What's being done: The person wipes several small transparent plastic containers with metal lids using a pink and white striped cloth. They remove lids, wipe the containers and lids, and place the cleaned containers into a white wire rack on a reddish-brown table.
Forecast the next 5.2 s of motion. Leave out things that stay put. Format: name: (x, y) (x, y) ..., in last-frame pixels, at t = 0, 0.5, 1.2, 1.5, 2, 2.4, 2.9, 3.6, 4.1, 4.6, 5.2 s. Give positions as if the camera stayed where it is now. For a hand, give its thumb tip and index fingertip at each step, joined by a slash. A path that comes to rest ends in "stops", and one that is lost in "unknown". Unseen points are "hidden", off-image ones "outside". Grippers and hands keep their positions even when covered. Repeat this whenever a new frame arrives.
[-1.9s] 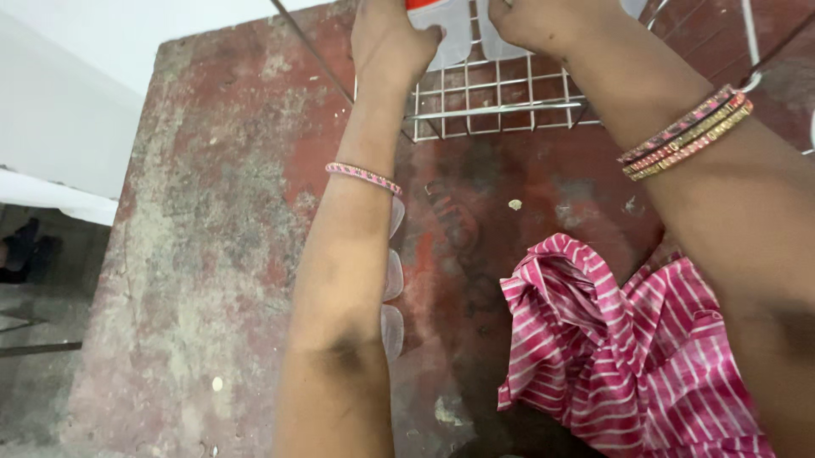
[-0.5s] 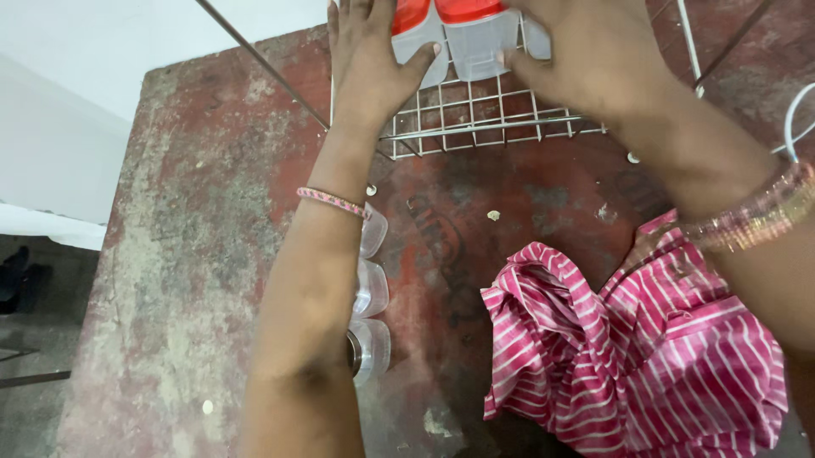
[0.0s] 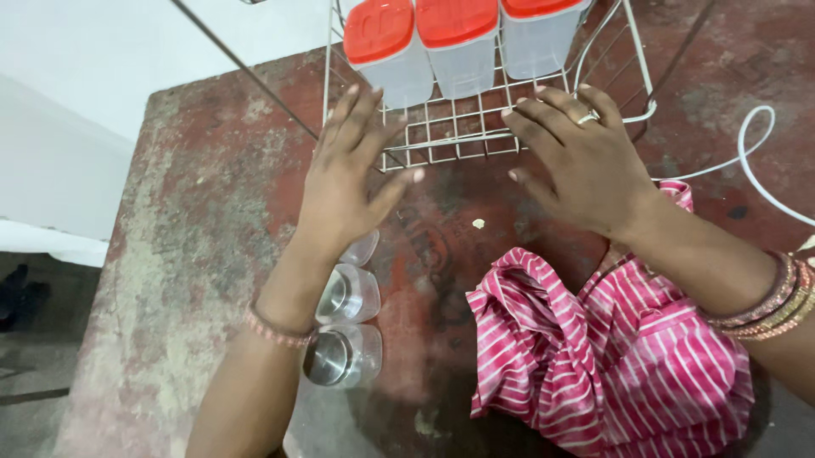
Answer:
clear ribbed plastic jar: (353, 355) (353, 355) (449, 390) (511, 350) (533, 316) (531, 314) (519, 302) (505, 294) (484, 282) (501, 292) (479, 281)
round steel jar lid: (326, 358) (326, 358) (449, 398) (515, 352) (554, 317) (561, 321) (557, 307) (556, 312) (544, 291) (528, 295) (528, 295)
pink and white striped cloth: (611, 343) (611, 343) (650, 347) (671, 337) (671, 337) (671, 337) (671, 337) (671, 337) (671, 337) (642, 350) (633, 327)
left hand: (419, 174)/(402, 123) (361, 362)/(324, 310) (483, 423)/(420, 366) (534, 376)/(494, 316) (546, 338)/(533, 279) (546, 335)/(527, 280) (530, 323)/(520, 273) (516, 316)/(510, 271) (502, 302)/(462, 253) (521, 314)/(476, 265) (502, 293)/(451, 262)
right hand: (515, 175)/(511, 116) (498, 305)/(497, 235) (559, 344)/(538, 329) (563, 359)/(576, 324) (542, 341)/(553, 280) (550, 357)/(537, 306) (542, 342)/(540, 272) (546, 328)/(540, 278) (553, 300)/(543, 258) (608, 297)/(604, 272) (613, 268)/(625, 264)

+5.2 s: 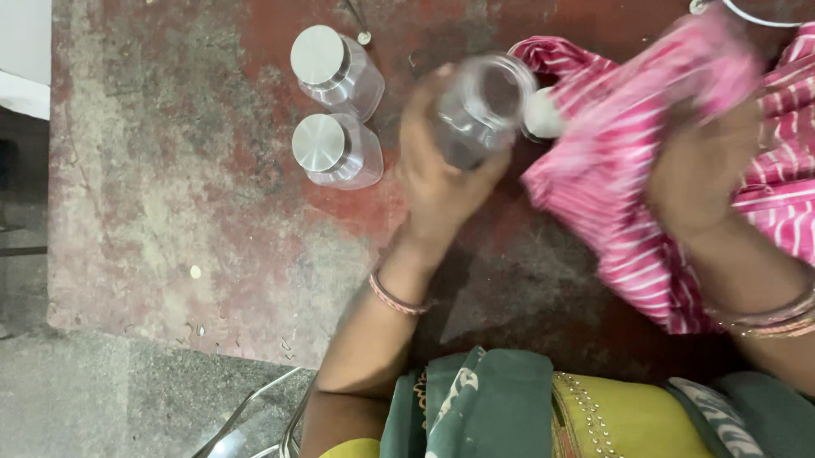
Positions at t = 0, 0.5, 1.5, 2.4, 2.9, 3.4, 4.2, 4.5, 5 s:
clear ribbed plastic jar: (479, 112) (450, 112) (440, 106) (440, 106) (440, 106) (538, 110) (556, 174) (541, 167) (565, 181)
round steel jar lid: (544, 113) (544, 113) (489, 59) (510, 179) (441, 187) (423, 194) stops
pink and white striped cloth: (656, 184) (677, 193) (678, 198) (660, 205) (643, 206) (653, 200) (664, 201) (661, 200) (669, 209)
left hand: (508, 130)/(441, 80) (500, 128)/(398, 69) (552, 98)/(547, 49) (533, 181)/(523, 120) (461, 201)/(441, 153) (507, 109)/(504, 90) (551, 108)/(536, 151) (486, 120)/(513, 144) (554, 101)/(537, 122)
right hand: (658, 99)/(673, 97) (576, 123)/(578, 80) (633, 91)/(617, 60) (628, 81)/(641, 49) (619, 83)/(632, 49) (652, 106)/(656, 95) (556, 171)/(565, 117) (525, 223)/(553, 100) (530, 207)/(566, 108)

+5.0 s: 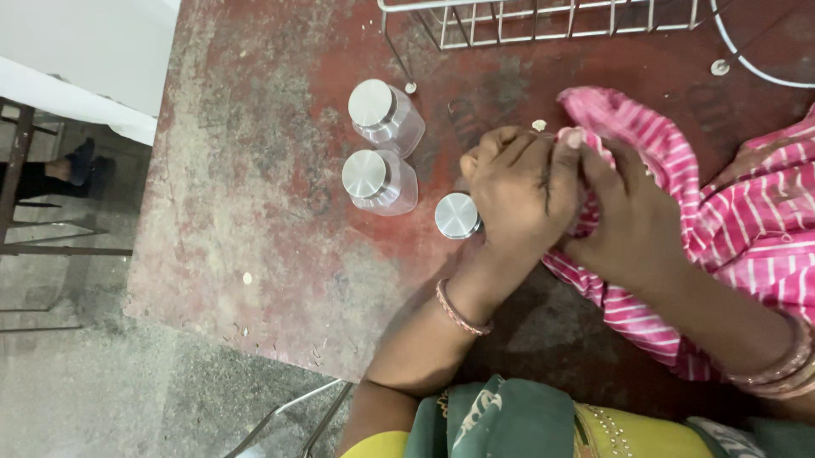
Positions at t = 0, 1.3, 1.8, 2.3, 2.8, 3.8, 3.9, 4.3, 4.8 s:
clear ribbed plastic jar: (579, 204) (575, 198) (598, 167) (587, 154) (557, 140) (540, 134) (549, 137) (547, 139) (536, 141)
pink and white striped cloth: (688, 242) (690, 257) (704, 255) (682, 245) (652, 251) (650, 238) (656, 241) (647, 233) (635, 229)
left hand: (567, 134)/(555, 152) (578, 160)/(548, 153) (644, 206)/(567, 136) (592, 164)/(582, 118) (564, 155)/(558, 115) (559, 156)/(546, 107) (560, 157)/(550, 110) (569, 158)/(539, 108) (569, 161)/(536, 107)
right hand: (550, 229)/(583, 142) (609, 190)/(590, 137) (645, 165)/(611, 169) (637, 159)/(636, 155) (641, 152)/(685, 113) (629, 178)/(630, 159) (637, 178)/(630, 155) (642, 151)/(673, 80) (600, 164)/(612, 136)

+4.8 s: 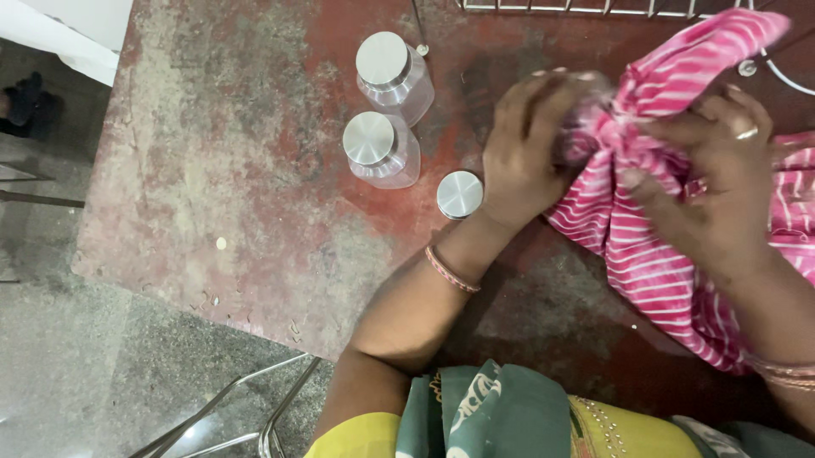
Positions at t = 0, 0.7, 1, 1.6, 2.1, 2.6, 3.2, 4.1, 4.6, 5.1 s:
clear ribbed plastic jar: (577, 121) (595, 128) (588, 118) (611, 136) (610, 135) (596, 149) (607, 156) (618, 145) (621, 145) (613, 154)
pink and white striped cloth: (669, 223) (677, 258) (662, 223) (697, 256) (676, 236) (701, 230) (685, 251) (676, 251) (672, 247) (676, 244)
left hand: (603, 148)/(587, 83) (598, 147)/(636, 118) (599, 138)/(592, 90) (616, 162)/(658, 144) (611, 184)/(572, 68) (594, 144)/(582, 88) (617, 185)/(608, 93) (588, 136)/(596, 101) (619, 171)/(594, 98) (601, 131)/(599, 95)
right hand: (643, 152)/(658, 125) (646, 193)/(646, 203) (646, 169)/(676, 133) (623, 220)/(619, 190) (631, 196)/(623, 163) (614, 193)/(611, 183) (607, 230)/(603, 196) (626, 195)/(621, 178) (633, 191)/(630, 163) (635, 185)/(623, 161)

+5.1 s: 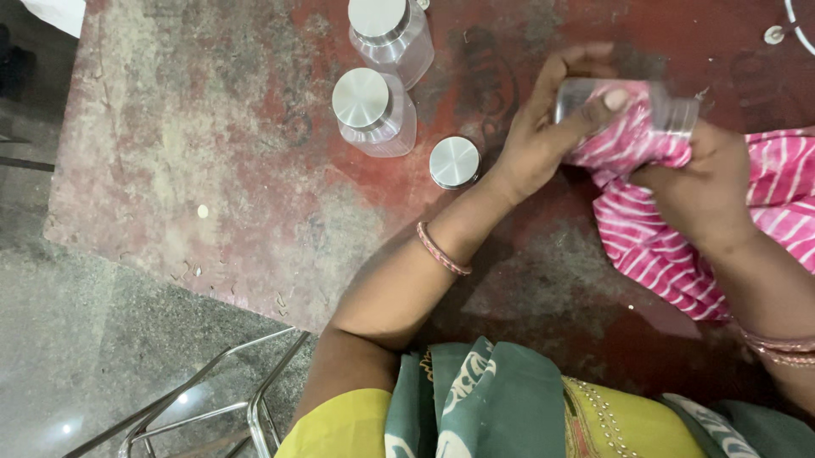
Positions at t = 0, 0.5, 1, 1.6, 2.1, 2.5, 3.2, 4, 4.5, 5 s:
clear ribbed plastic jar: (624, 123) (617, 128) (599, 136) (601, 131) (621, 112) (619, 123) (613, 132) (604, 121) (575, 95) (574, 95)
pink and white striped cloth: (681, 223) (695, 224) (663, 227) (687, 223) (701, 219) (674, 227) (679, 224) (680, 225) (688, 198) (699, 188)
left hand: (614, 96)/(612, 56) (595, 78)/(607, 76) (588, 158)/(590, 67) (580, 95)/(599, 66) (574, 96)/(598, 47) (582, 115)/(609, 52) (575, 112)/(613, 59) (578, 115)/(591, 54) (534, 71)/(535, 26) (546, 73)/(541, 33)
right hand: (641, 159)/(631, 132) (638, 166)/(627, 136) (625, 216)/(602, 158) (589, 214)/(589, 167) (626, 177)/(624, 157) (612, 204)/(604, 152) (609, 214)/(602, 158) (614, 201)/(605, 146) (688, 158)/(711, 158) (622, 205)/(639, 169)

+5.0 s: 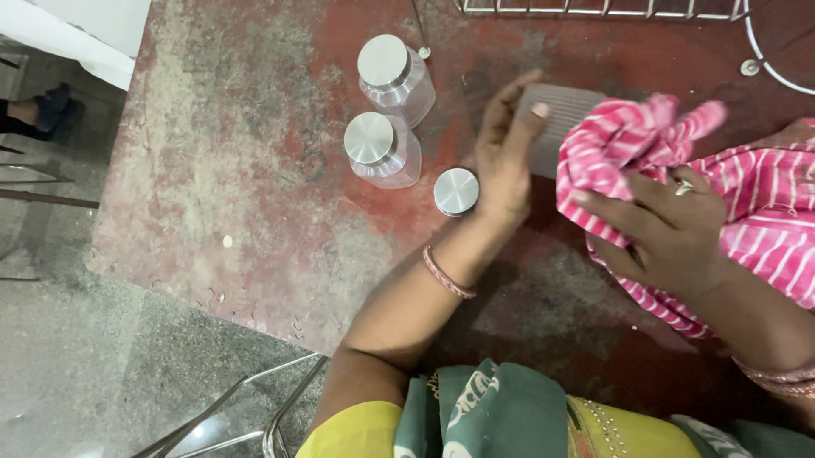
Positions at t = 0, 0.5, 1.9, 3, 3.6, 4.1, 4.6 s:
clear ribbed plastic jar: (563, 130) (604, 175) (628, 160) (663, 160) (602, 144) (636, 176) (602, 159)
pink and white striped cloth: (681, 210) (698, 249) (687, 217) (706, 233) (687, 220) (703, 227) (690, 216)
left hand: (536, 112)/(530, 79) (578, 163)/(589, 113) (619, 163)/(629, 127) (604, 150)/(614, 124) (588, 157)/(598, 130) (596, 160)/(626, 152) (568, 137)/(603, 115)
right hand: (614, 227)/(624, 194) (665, 169)/(617, 179) (717, 157)/(743, 116) (743, 147)/(739, 118) (616, 209)/(626, 162) (699, 160)/(706, 116) (628, 197)/(663, 136)

